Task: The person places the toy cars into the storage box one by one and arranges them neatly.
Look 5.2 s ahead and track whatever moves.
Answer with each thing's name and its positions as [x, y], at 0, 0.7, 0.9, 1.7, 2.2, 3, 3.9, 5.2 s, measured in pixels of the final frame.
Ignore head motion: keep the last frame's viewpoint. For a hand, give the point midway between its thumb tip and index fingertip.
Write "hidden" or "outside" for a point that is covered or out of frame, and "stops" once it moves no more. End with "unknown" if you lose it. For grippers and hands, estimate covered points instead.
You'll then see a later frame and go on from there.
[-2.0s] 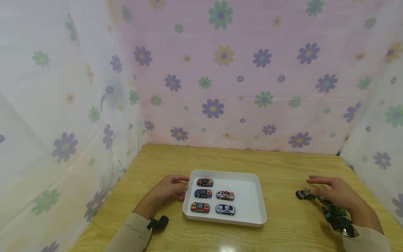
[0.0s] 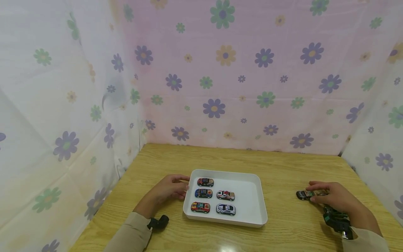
dark green and yellow toy car: [306, 195] [305, 190] [304, 189] [300, 184] [297, 180] [282, 167] [262, 160] [238, 170]
right hand: [303, 195] [302, 191] [302, 189] [297, 184] [293, 180] [280, 168] [261, 162] [236, 171]

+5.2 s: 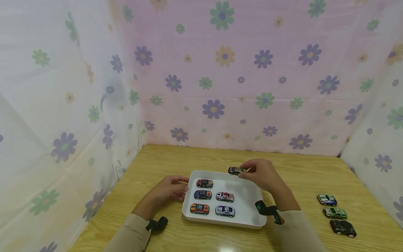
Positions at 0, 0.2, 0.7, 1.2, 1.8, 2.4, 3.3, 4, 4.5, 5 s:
dark green and yellow toy car: [237, 171] [234, 173] [231, 176] [229, 179] [227, 182] [226, 184] stops
right hand: [235, 172] [232, 174] [229, 178] [227, 180] [225, 184] [224, 185] [224, 185] [225, 186] [226, 184] [229, 180]

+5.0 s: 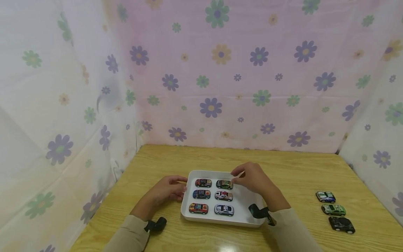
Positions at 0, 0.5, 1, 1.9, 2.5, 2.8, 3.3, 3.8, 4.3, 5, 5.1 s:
white, blue and green toy car: [326, 197] [326, 197] [326, 197] [326, 197] [326, 197] [326, 197] [325, 197] [325, 196] [323, 188] [310, 178] [308, 177]
right hand: [227, 178] [239, 180] [261, 185] [317, 194] [328, 192] [327, 192] [324, 193] [324, 193] [323, 187] [310, 177] [308, 176]

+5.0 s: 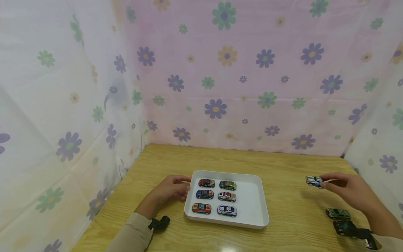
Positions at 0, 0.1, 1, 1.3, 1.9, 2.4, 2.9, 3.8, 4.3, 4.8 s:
white, blue and green toy car: [315, 181] [312, 180] [287, 171] [277, 168] [260, 174] [255, 178] [250, 185] [247, 188] stops
right hand: [315, 180] [313, 178] [288, 171] [278, 168] [259, 174] [253, 177] [248, 183] [246, 186] [245, 186] [253, 185]

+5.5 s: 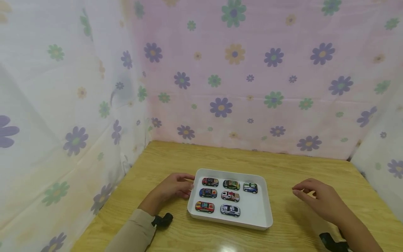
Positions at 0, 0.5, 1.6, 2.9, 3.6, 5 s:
light green toy car: [344, 218] [344, 218] [344, 218] [343, 217] [342, 217] [336, 212]
right hand: [287, 191] [317, 194] [339, 205] [340, 212] [338, 213] [334, 207]

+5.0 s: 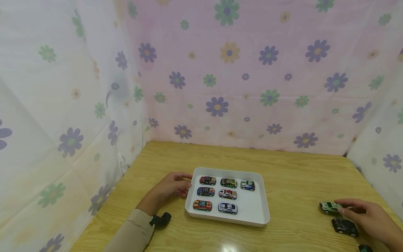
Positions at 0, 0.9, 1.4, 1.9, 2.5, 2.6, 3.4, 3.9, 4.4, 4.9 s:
light green toy car: [331, 208] [320, 185] [310, 175] [297, 172] [281, 174] [278, 174] [258, 180] [252, 184] [249, 192] [249, 196]
right hand: [330, 203] [320, 183] [312, 173] [298, 171] [282, 173] [279, 173] [260, 181] [253, 186] [249, 192] [248, 196]

